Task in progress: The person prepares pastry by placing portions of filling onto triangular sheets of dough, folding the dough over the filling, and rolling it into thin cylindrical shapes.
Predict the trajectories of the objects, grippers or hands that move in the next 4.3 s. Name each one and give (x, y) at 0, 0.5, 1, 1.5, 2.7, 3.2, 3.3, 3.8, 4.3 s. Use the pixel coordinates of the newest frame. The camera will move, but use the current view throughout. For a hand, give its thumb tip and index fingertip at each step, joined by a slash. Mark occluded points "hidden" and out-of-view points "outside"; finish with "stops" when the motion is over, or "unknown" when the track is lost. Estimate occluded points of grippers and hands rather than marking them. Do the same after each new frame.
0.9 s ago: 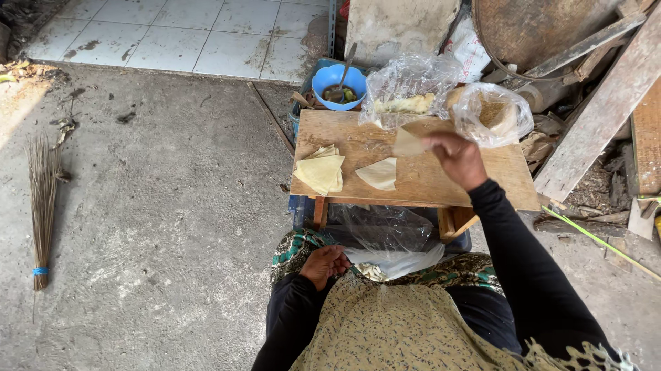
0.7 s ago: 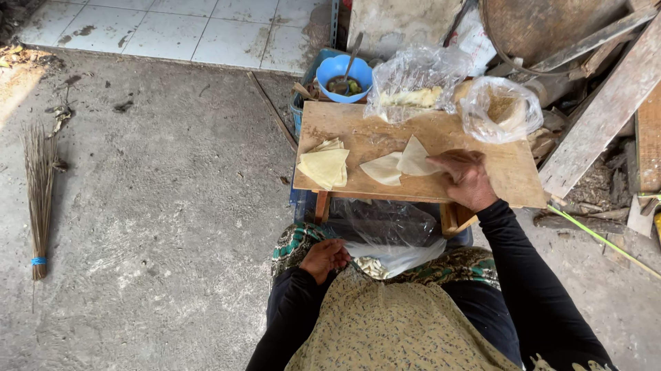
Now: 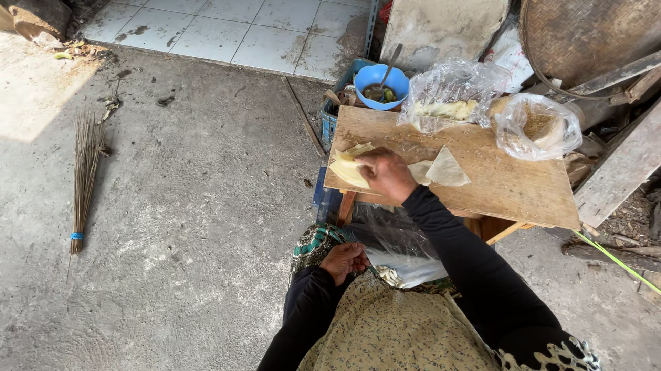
small bunch of triangular dough sheets: (356, 156) (383, 158) (386, 234) (388, 246) (411, 242) (409, 243) (411, 246) (405, 249) (392, 246)
thin triangular dough sheet: hidden hidden hidden (500, 152) (502, 184) stops
left hand: (359, 245)/(363, 250) (366, 223)/(377, 220) (358, 226)/(380, 225) (380, 241)/(386, 237) (402, 247)/(402, 240) (404, 251)/(403, 238) (404, 251)/(404, 238) (406, 252)/(402, 239) (387, 246)/(384, 236)
right hand: (360, 169)/(357, 160) (398, 160)/(393, 154) (402, 235)/(398, 224) (497, 166)/(493, 157) (420, 258)/(417, 246) (417, 262)/(415, 247) (419, 258)/(416, 247) (423, 253)/(415, 245) (533, 184)/(534, 180)

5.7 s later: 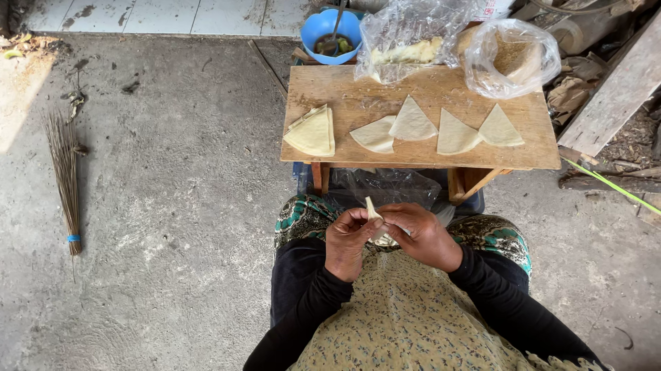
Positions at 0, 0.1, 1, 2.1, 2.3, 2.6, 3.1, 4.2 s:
small bunch of triangular dough sheets: (374, 215) (372, 216) (340, 223) (355, 222) (353, 225) (374, 220) (410, 195) (485, 153)
thin triangular dough sheet: hidden hidden hidden (434, 85) (426, 97) stops
left hand: (374, 223)/(373, 217) (371, 223)/(370, 216) (331, 222)/(330, 219) (345, 220)/(341, 212) (344, 220)/(343, 215) (367, 222)/(361, 204) (372, 225)/(375, 220) (433, 161)/(431, 158)
right hand: (383, 230)/(377, 219) (383, 231)/(375, 218) (368, 135)/(358, 117) (444, 93)/(437, 94) (446, 120)/(442, 110) (390, 220)/(381, 211) (428, 186)/(427, 173) (502, 147)/(503, 130)

